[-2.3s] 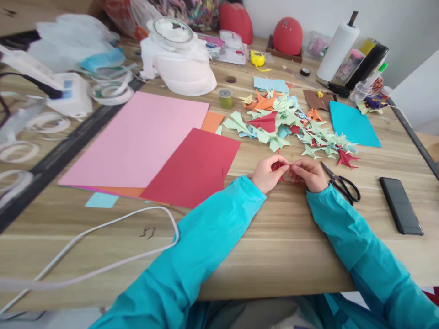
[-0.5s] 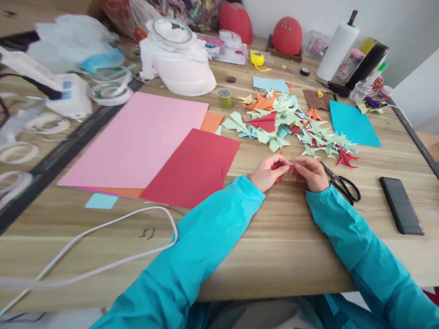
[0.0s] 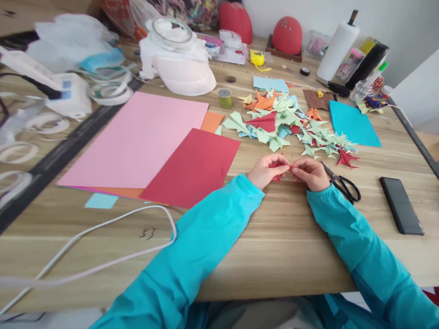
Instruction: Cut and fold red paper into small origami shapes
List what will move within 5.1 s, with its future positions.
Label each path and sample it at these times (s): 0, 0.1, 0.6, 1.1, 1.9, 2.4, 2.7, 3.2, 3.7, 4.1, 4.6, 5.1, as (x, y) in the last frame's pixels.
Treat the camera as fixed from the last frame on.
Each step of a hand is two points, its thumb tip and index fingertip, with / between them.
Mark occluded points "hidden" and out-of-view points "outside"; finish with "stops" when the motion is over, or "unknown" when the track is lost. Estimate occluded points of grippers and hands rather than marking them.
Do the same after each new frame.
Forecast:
small red origami star: (282, 174) (282, 174) (283, 169) (283, 168) (282, 168) (293, 174) (289, 175) stops

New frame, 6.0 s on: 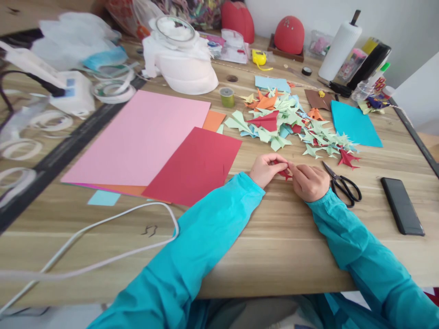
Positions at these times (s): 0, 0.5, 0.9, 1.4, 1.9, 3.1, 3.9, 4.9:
right hand: (295, 173)/(286, 164) (296, 174)/(287, 164) (296, 173)/(287, 165) (293, 168)/(289, 166) (295, 167)/(289, 167) (293, 165)/(291, 167) (294, 163)/(294, 169) (297, 160)/(298, 168)

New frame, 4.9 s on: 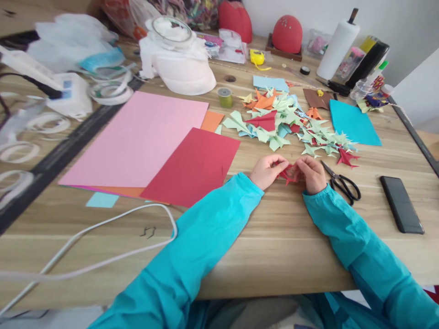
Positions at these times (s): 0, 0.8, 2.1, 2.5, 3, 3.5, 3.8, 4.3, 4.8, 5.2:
small red origami star: (288, 173) (286, 160) (287, 164) (288, 164) (290, 164) (291, 163) (299, 159) (295, 160) (294, 160) (292, 161)
left hand: (291, 163)/(290, 166) (286, 162)/(286, 145) (292, 169)/(291, 161) (293, 168)/(291, 161) (294, 169)/(292, 162) (294, 167)/(293, 160) (293, 167)/(284, 160) (295, 173)/(291, 169) (294, 172)/(290, 172) (295, 174)/(284, 163)
right hand: (296, 159)/(297, 167) (290, 165)/(293, 162) (295, 165)/(292, 164) (291, 168)/(294, 158) (291, 166)/(294, 165) (293, 164)/(295, 164) (301, 157)/(304, 158) (298, 159)/(301, 159) (297, 160)/(301, 161) (294, 164)/(297, 161)

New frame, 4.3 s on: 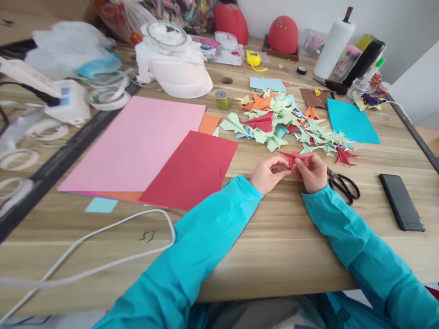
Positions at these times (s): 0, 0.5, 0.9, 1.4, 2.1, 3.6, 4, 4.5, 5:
left hand: (293, 173)/(289, 169) (292, 173)/(288, 172) (293, 174)/(282, 164) (293, 177)/(283, 162) (291, 163)/(286, 160) (289, 161)/(285, 160) (286, 160)/(283, 159) (286, 159)/(283, 159) (282, 156)/(278, 154)
right hand: (295, 159)/(298, 159) (294, 160)/(298, 161) (291, 164)/(295, 161) (294, 160)/(297, 159) (293, 163)/(294, 161) (294, 161)/(296, 160) (308, 156)/(304, 156) (312, 150)/(305, 163) (298, 162)/(296, 160)

